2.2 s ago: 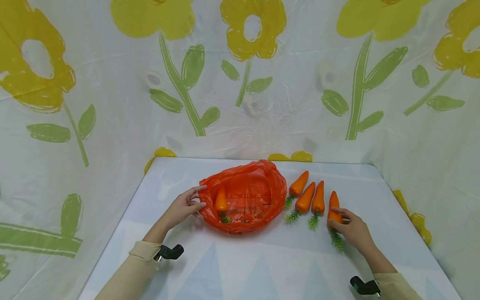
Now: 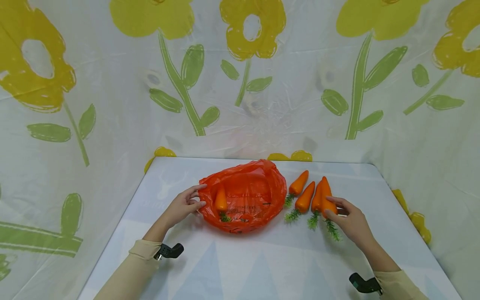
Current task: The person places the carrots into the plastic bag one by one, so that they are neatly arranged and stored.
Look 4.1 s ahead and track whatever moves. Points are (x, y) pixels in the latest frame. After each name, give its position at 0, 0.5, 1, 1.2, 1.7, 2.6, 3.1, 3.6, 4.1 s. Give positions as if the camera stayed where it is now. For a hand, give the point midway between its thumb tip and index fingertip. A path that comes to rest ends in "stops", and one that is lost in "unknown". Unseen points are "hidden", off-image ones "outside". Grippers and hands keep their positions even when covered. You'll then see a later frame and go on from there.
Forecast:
orange toy carrot: (327, 199) (323, 199) (317, 198) (315, 197) (310, 196) (299, 197) (294, 198) (288, 199) (280, 201)
right hand: (325, 204) (320, 204) (315, 204) (314, 204) (309, 202) (299, 205) (294, 206) (288, 207) (281, 210)

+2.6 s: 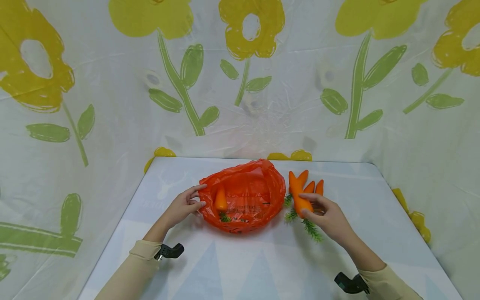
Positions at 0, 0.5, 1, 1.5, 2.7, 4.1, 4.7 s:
orange toy carrot: (299, 197) (293, 198) (288, 199) (280, 201) (262, 205) (243, 198) (238, 198)
right hand: (299, 204) (294, 206) (288, 206) (281, 210) (262, 212) (240, 203) (234, 200)

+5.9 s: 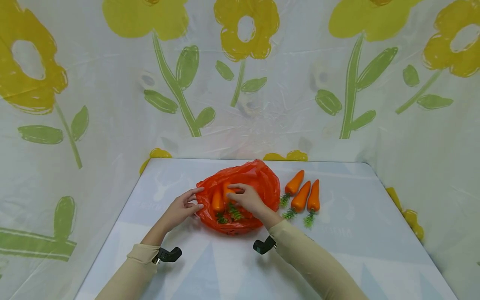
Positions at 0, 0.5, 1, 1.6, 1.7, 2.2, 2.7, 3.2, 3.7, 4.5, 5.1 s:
right hand: (224, 191) (223, 192) (222, 198) (221, 202) (221, 201) (224, 198) (225, 198) (225, 199) (229, 200) (237, 199) (245, 199)

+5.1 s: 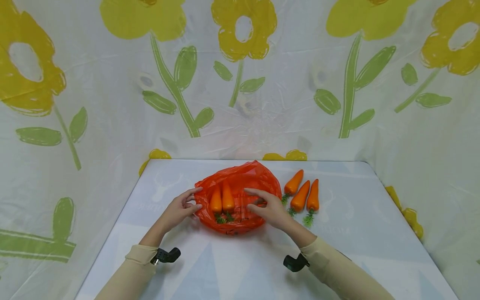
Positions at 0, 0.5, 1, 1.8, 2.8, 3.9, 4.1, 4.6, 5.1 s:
right hand: (244, 199) (250, 199) (255, 199) (263, 200) (277, 198) (298, 197) (303, 196) (310, 196) (311, 197)

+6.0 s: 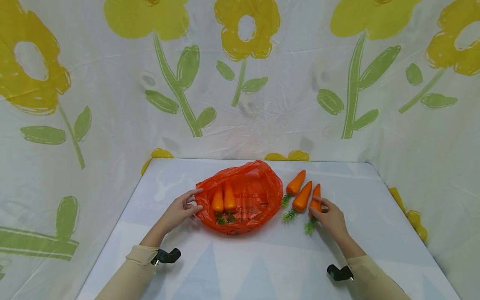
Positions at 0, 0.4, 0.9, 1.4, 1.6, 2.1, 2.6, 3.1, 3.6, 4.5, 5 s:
orange toy carrot: (316, 203) (315, 205) (315, 206) (315, 204) (314, 203) (310, 200) (305, 199) (301, 197) (296, 196) (286, 198) (279, 199)
right hand: (312, 204) (312, 208) (311, 208) (311, 206) (310, 205) (306, 203) (302, 203) (299, 202) (294, 202) (286, 204) (281, 206)

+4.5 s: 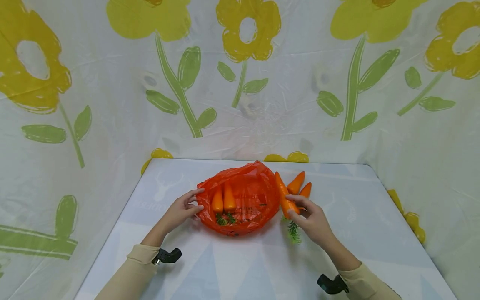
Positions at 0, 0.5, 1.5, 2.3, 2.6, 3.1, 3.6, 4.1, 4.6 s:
orange toy carrot: (287, 198) (280, 199) (264, 203) (255, 202) (251, 201) (244, 198) (243, 196) (242, 193) (241, 191)
right hand: (286, 205) (281, 207) (264, 209) (254, 205) (249, 204) (241, 200) (239, 196) (237, 191) (236, 189)

